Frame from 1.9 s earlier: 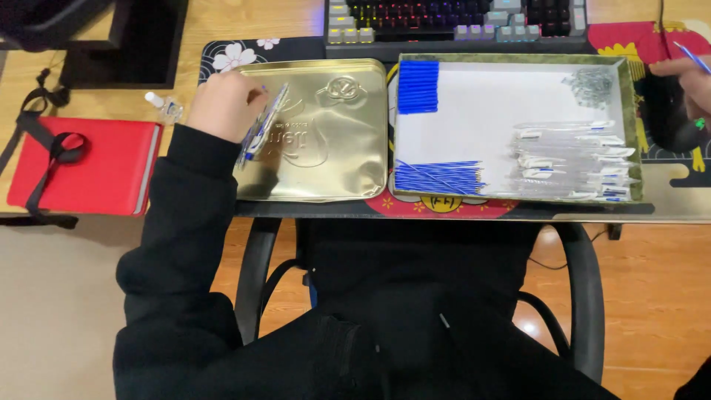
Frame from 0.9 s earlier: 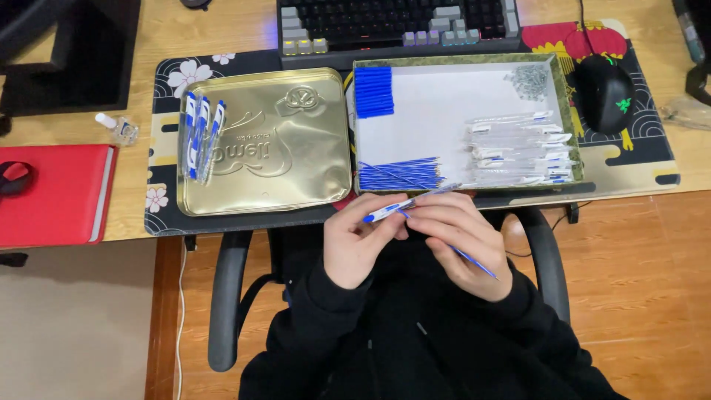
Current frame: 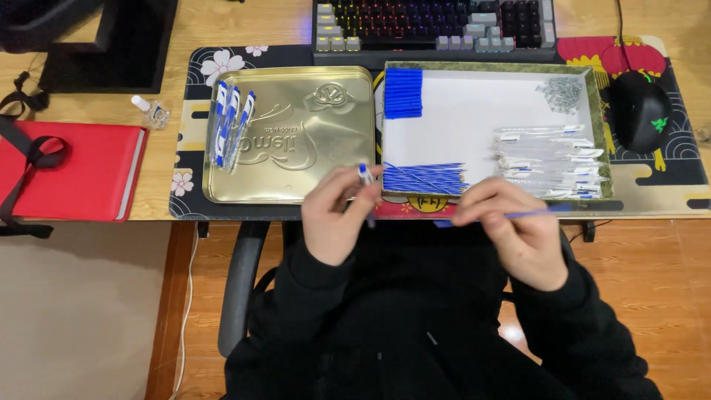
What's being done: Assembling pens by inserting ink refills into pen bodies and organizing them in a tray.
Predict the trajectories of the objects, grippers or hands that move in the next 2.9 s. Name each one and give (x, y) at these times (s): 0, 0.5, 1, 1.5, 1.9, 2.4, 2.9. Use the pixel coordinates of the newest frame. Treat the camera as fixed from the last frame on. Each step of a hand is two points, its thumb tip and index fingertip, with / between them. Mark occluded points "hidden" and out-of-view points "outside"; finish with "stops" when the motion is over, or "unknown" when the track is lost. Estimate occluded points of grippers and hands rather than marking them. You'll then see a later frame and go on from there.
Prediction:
blue ink refill: (533, 212) (691, 36) (639, 75) (632, 80) (630, 80) (641, 78) (646, 77)
clear pen body with white clip: (368, 193) (338, 157) (347, 162) (343, 162) stops
black computer mouse: (639, 111) (639, 111) (619, 89) (615, 88) (613, 87) (621, 87) (630, 69)
blue pen plunger: (362, 169) (350, 138) (368, 138) stops
left hand: (384, 188)/(381, 177) (349, 155)/(340, 140) (341, 164)/(346, 142) (337, 166)/(345, 149) (342, 166)/(345, 151) (368, 95)/(356, 84) (469, 7)/(482, 1)
right hand: (482, 209)/(454, 217) (676, 45)/(669, 45) (616, 93)/(636, 71) (605, 93)/(619, 78) (603, 91)/(615, 77) (610, 91)/(629, 74) (614, 89)/(637, 71)

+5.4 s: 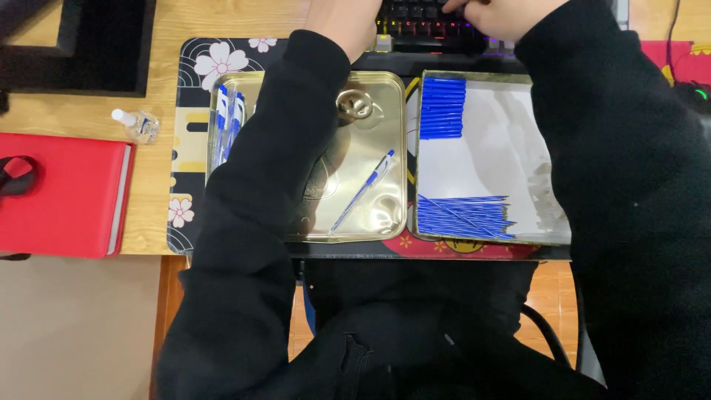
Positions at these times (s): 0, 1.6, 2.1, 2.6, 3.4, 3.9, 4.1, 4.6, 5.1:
blue ink refill: hidden hidden hidden outside outside (577, 369) (584, 368) (622, 394) (525, 95)
clear pen body with white clip: (362, 191) (362, 191) (362, 191) (372, 196) (489, 311) (491, 331) (497, 338) (517, 346) (521, 346)
blue pen plunger: (390, 154) (390, 154) (390, 154) (398, 168) (440, 281) (456, 322) (468, 328) (473, 209) (477, 112)

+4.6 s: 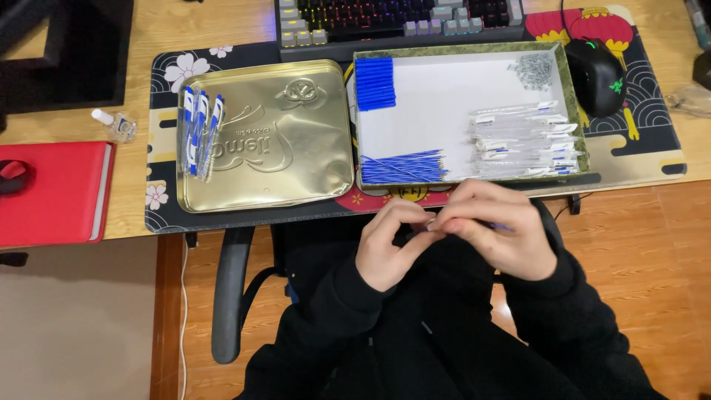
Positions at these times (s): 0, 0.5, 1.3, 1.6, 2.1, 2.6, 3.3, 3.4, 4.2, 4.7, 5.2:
blue ink refill: (500, 227) (424, 39) (413, 64) (445, 199) (636, 77) (597, 84) (611, 66) (611, 65) (613, 66) (606, 69) (612, 65)
clear pen body with white clip: (431, 224) (456, 233) (431, 232) (401, 196) (434, 183) (433, 180) (420, 187) (414, 185) (405, 185) stops
black computer mouse: (595, 78) (595, 78) (595, 78) (595, 78) (595, 78) (592, 66) (627, 56) (626, 56) (629, 55) (619, 55) (626, 53)
blue pen plunger: (396, 138) (395, 63) (366, 62) hidden hidden hidden hidden hidden hidden hidden hidden
left hand: (440, 229)/(432, 218) (443, 248)/(448, 234) (424, 229)/(431, 199) (369, 192)/(366, 174) (383, 198)/(387, 183) (383, 196)/(388, 183) (385, 203)/(389, 189) (381, 202)/(387, 191) (365, 198)/(380, 200) stops
right hand: (440, 217)/(430, 220) (408, 63)/(411, 64) (399, 80)/(404, 93) (423, 205)/(406, 194) (593, 71)/(563, 64) (590, 72)/(616, 35) (610, 59)/(635, 28) (611, 59)/(635, 28) (612, 59)/(640, 24) (605, 62)/(627, 26) (609, 59)/(634, 24)

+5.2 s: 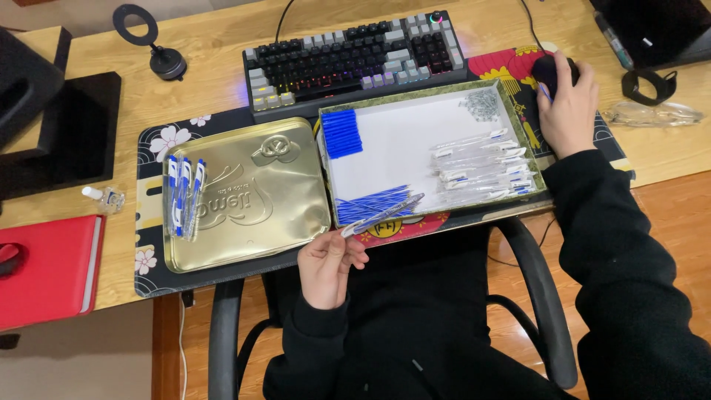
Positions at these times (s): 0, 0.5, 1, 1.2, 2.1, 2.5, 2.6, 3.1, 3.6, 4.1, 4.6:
blue ink refill: (545, 91) (543, 91) (506, 180) (486, 227) (466, 170) (501, 94) (502, 87) (495, 96) (502, 97) (495, 150) (500, 151)
clear pen body with white clip: (383, 216) (383, 214) (399, 202) (432, 200) (429, 158) (481, 86) (489, 84) (491, 90) (494, 91) (489, 173) (484, 175)
blue ink refill: hidden hidden hidden hidden (398, 196) (345, 207) (346, 207) (380, 179) hidden hidden hidden
left hand: (340, 236)/(356, 239) (340, 235)/(357, 239) (351, 224)/(368, 230) (379, 219)/(394, 226) (391, 228)/(395, 227) (361, 212)/(357, 204) (361, 212)/(358, 207) (409, 217)/(384, 191) (408, 220)/(383, 200) (400, 219)/(379, 198) (388, 217)/(374, 190)
right hand: (542, 87)/(555, 56) (540, 86)/(555, 57) (576, 126)/(556, 116) (435, 218)/(448, 216) (404, 174)/(399, 175) (466, 108)/(499, 122) (483, 99)/(519, 112) (490, 99)/(512, 110) (495, 104)/(511, 116) (487, 174)/(484, 167) (489, 174)/(489, 170)

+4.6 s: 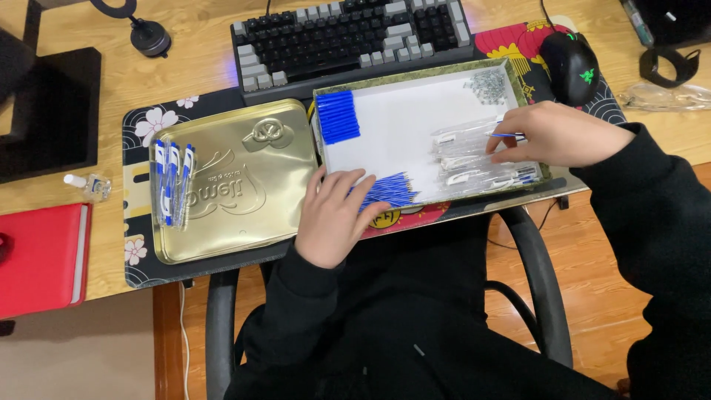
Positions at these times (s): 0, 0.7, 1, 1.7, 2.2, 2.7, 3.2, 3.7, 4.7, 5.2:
blue ink refill: (507, 137) (508, 129) (510, 123) (514, 112) (564, 63) stops
clear pen body with white clip: (185, 187) (185, 187) (185, 187) (187, 184) (191, 184) (194, 181) (234, 195) (252, 217) (287, 231) (274, 232)
blue pen plunger: (190, 148) (190, 148) (190, 148) (186, 149) (188, 148) (211, 145) (200, 152) (225, 189) (282, 208) (265, 208)
left hand: (385, 207)/(371, 178) (255, 196)/(242, 185) (238, 196)/(221, 186) (198, 202)/(179, 187) (196, 204)/(181, 208) (182, 204)/(177, 206) (267, 230)/(242, 187) (270, 225)/(282, 215) (281, 229)/(283, 227) (274, 230)/(289, 226)
right hand: (494, 162)/(494, 157) (495, 148)/(488, 140) (493, 137)/(499, 136) (504, 120)/(524, 129) (564, 68)/(566, 54) (563, 67)/(573, 40) stops

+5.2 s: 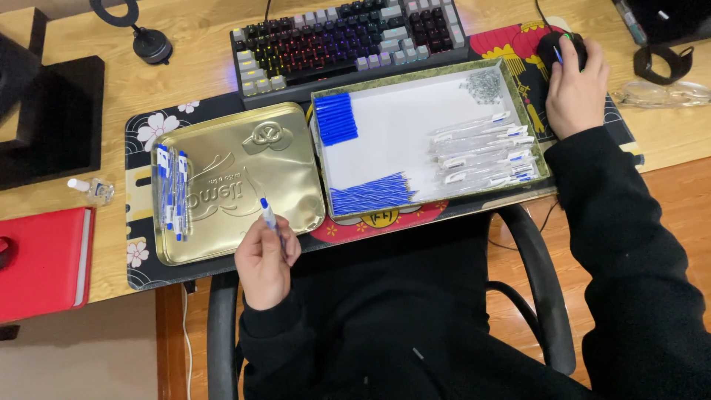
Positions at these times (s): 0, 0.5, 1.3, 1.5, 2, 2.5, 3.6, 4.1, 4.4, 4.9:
blue ink refill: (559, 57) (556, 58) (557, 57) (557, 57) (553, 58) (617, 97) (439, 224) (415, 238) (449, 203) (347, 86)
clear pen body with white clip: (273, 226) (294, 234) (303, 237) (304, 238) (305, 235) (336, 234) (381, 253) (378, 239) (401, 245) (400, 251)
blue pen plunger: (264, 203) (273, 206) (268, 210) (269, 209) (271, 211) (303, 211) (369, 265) (379, 237) (397, 209) hidden
left hand: (274, 227)/(289, 224) (292, 229)/(293, 215) (296, 230)/(295, 223) (295, 230)/(296, 222) (299, 229)/(296, 221) (336, 231)/(338, 223) (402, 255)/(382, 243) (393, 245)/(378, 230) (404, 251)/(399, 238) (403, 259)/(405, 243)
right hand: (557, 64)/(564, 42) (555, 64)/(560, 42) (556, 65)/(561, 42) (555, 66)/(561, 43) (551, 66)/(557, 42) (625, 85)/(580, 73) (410, 225)/(390, 251) (378, 241)/(367, 228) (393, 203)/(385, 201) (343, 100)/(347, 98)

